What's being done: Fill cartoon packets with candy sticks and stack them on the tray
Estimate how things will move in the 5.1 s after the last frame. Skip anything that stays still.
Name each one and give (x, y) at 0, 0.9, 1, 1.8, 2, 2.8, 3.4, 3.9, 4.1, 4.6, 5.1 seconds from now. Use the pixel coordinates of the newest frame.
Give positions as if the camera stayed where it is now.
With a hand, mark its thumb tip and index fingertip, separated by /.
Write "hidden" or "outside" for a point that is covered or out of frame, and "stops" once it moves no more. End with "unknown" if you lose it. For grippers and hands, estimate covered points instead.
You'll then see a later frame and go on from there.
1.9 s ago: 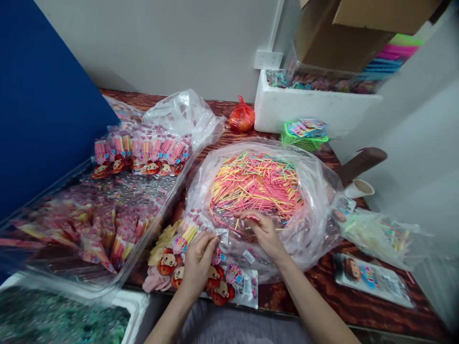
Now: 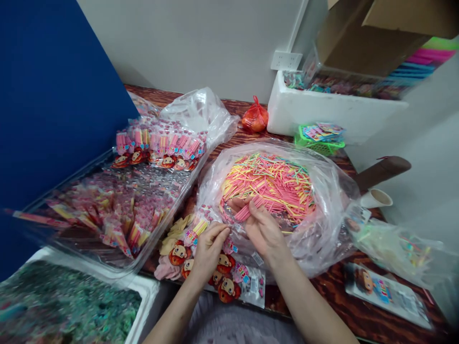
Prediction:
cartoon girl candy packet: (226, 252) (216, 255) (215, 255) (195, 244) (204, 239) (197, 239) (198, 239) (202, 236) (203, 238) (201, 240) (200, 241)
bunch of candy sticks: (247, 210) (220, 241) (217, 244) (195, 237) (202, 232) (196, 231) (199, 231) (203, 229) stops
bunch of candy sticks: hidden hidden hidden hidden hidden (255, 188) (266, 204) (258, 218) (259, 221) (257, 218) (266, 211)
left hand: (228, 229)/(233, 234) (218, 230)/(221, 225) (215, 231)/(217, 226) (190, 223)/(191, 225) (193, 225)/(192, 221) (190, 219)/(191, 219) (194, 218)/(194, 219) (199, 211)/(201, 215) (202, 211)/(200, 213) (212, 216)/(209, 200) (241, 234)/(245, 218)
right hand: (253, 198)/(243, 203) (224, 230)/(215, 228) (220, 235)/(211, 229) (254, 210)/(251, 195) (261, 207)/(249, 195) (254, 189)/(249, 190) (261, 204)/(257, 203) (254, 218)/(252, 219) (255, 219)/(252, 221) (255, 218)/(251, 218) (264, 211)/(258, 214)

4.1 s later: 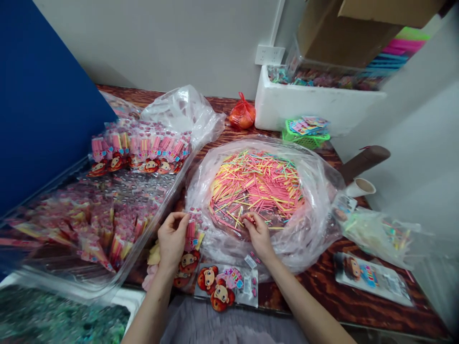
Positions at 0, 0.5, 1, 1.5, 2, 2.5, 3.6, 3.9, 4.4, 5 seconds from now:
cartoon girl candy packet: (229, 285) (229, 285) (229, 285) (229, 285) (234, 280) (236, 279) (215, 262) (214, 262) (213, 263) (210, 267)
bunch of candy sticks: (249, 220) (247, 217) (255, 210) (245, 225) (251, 226) (252, 225) (253, 225) (252, 224) (245, 211) (227, 223)
left hand: (189, 216)/(188, 217) (199, 220)/(195, 204) (230, 236)/(233, 219) (245, 245)/(245, 222) (237, 260)/(235, 256) (240, 258)/(240, 263) (220, 235)/(216, 241) (217, 236)/(217, 235) (215, 238)/(220, 239) (216, 240)/(222, 239)
right hand: (244, 219)/(242, 221) (244, 218)/(241, 217) (253, 209)/(248, 213) (241, 226)/(236, 227) (247, 226)/(241, 227) (247, 226)/(240, 225) (249, 224)/(242, 224) (248, 225)/(243, 225) (243, 209)/(241, 208) (222, 226)/(220, 226)

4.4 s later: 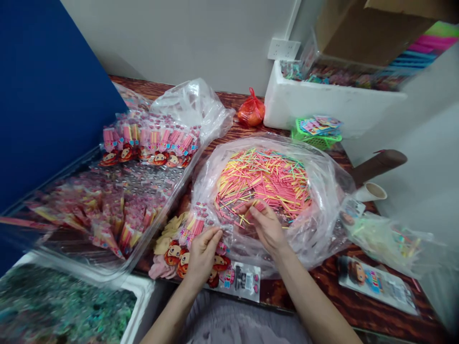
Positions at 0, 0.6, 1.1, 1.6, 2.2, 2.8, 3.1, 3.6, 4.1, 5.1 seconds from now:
cartoon girl candy packet: (219, 257) (215, 262) (210, 260) (206, 260) (195, 240) (195, 237) (196, 235) stops
bunch of candy sticks: (252, 208) (236, 219) (218, 241) (213, 246) (198, 232) stops
left hand: (221, 233)/(225, 234) (222, 235)/(228, 234) (215, 236)/(219, 228) (210, 234)/(216, 227) (189, 222)/(185, 210) (189, 223)/(188, 212) (190, 223)/(188, 212) (190, 223)/(189, 212) (190, 224)/(189, 212) (193, 222)/(188, 209)
right hand: (251, 206)/(248, 206) (230, 222)/(228, 222) (222, 235)/(215, 229) (215, 236)/(208, 234) (257, 220)/(254, 217) (244, 220)/(241, 203) (243, 213)/(237, 205) (254, 210)/(243, 199) (235, 202)/(229, 193) (240, 191)/(243, 195)

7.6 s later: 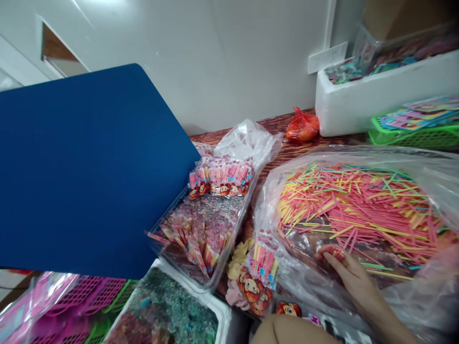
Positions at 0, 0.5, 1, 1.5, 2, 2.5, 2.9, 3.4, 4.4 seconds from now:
cartoon girl candy packet: (319, 333) (319, 333) (319, 333) (319, 333) (328, 340) (326, 335) (323, 329) (321, 290) (315, 291)
stack of empty cartoon packets: (312, 322) (312, 322) (312, 322) (312, 322) (312, 322) (312, 322) (339, 337) (336, 292) (334, 299)
bunch of candy sticks: (333, 254) (312, 224) (309, 211) (319, 241) (323, 245) (327, 252) (332, 256) (362, 244) (349, 250)
right hand: (322, 252)/(319, 251) (310, 226)/(306, 225) (302, 209)/(299, 213) (312, 242)/(306, 243) (315, 241)/(306, 241) (320, 247)/(309, 245) (323, 250)/(313, 250) (351, 240)/(338, 238) (339, 246)/(329, 246)

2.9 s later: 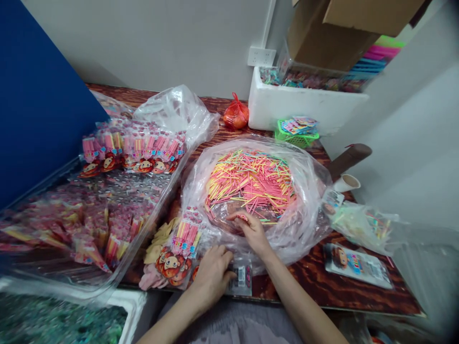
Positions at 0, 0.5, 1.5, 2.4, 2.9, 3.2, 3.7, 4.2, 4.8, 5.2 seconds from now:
cartoon girl candy packet: (229, 274) (233, 247) (229, 250) (214, 247) (213, 251) (214, 253) (207, 251) (183, 236) (182, 230) (182, 231)
stack of empty cartoon packets: (237, 276) (240, 246) (235, 252) (225, 256) stops
bunch of candy sticks: (240, 221) (258, 208) (251, 214) (229, 193) (231, 198) (227, 212) (213, 239) (187, 232) (181, 225) (182, 225)
left hand: (231, 273)/(230, 270) (230, 234)/(231, 235) (223, 233)/(231, 223) (216, 235)/(222, 233) (216, 230)/(222, 231) (216, 232)/(221, 232) (210, 233)/(211, 229) (178, 226)/(176, 220) (182, 225)/(173, 213) (182, 226)/(174, 214)
right hand: (236, 218)/(229, 219) (253, 207)/(246, 207) (246, 212)/(240, 214) (229, 194)/(227, 197) (230, 191)/(228, 193) (222, 210)/(218, 212) (221, 219)/(215, 218) (222, 201)/(218, 198) (208, 200)/(210, 198) (206, 199)/(205, 198)

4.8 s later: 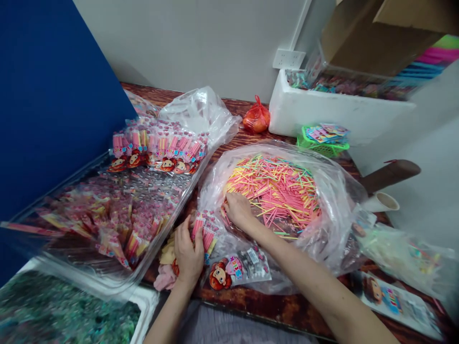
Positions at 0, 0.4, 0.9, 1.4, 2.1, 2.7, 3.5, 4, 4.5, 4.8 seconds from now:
cartoon girl candy packet: (200, 235) (200, 237) (197, 236) (197, 236) (198, 236) (199, 234) (200, 250) stops
stack of empty cartoon packets: (240, 269) (240, 269) (240, 269) (240, 269) (240, 269) (240, 269) (240, 269) (240, 269) (240, 269) (249, 266)
bunch of candy sticks: hidden hidden (226, 207) (225, 206) (227, 202) (229, 199) (255, 198) (256, 204) (256, 219) (256, 221)
left hand: (199, 229)/(191, 215) (199, 229)/(192, 216) (199, 229)/(192, 216) (199, 230)/(192, 217) (199, 230)/(192, 217) (199, 229)/(192, 217) (227, 223)/(221, 204) (256, 202)/(256, 192) (250, 257)/(253, 241) (246, 249)/(245, 256)
right hand: (225, 205)/(227, 203) (223, 204)/(222, 202) (226, 201)/(227, 201) (226, 206)/(226, 200) (221, 204)/(222, 201) (228, 202)/(229, 206) (254, 203)/(255, 206) (248, 214)/(241, 215) (252, 220)/(248, 222) (251, 221)/(247, 223)

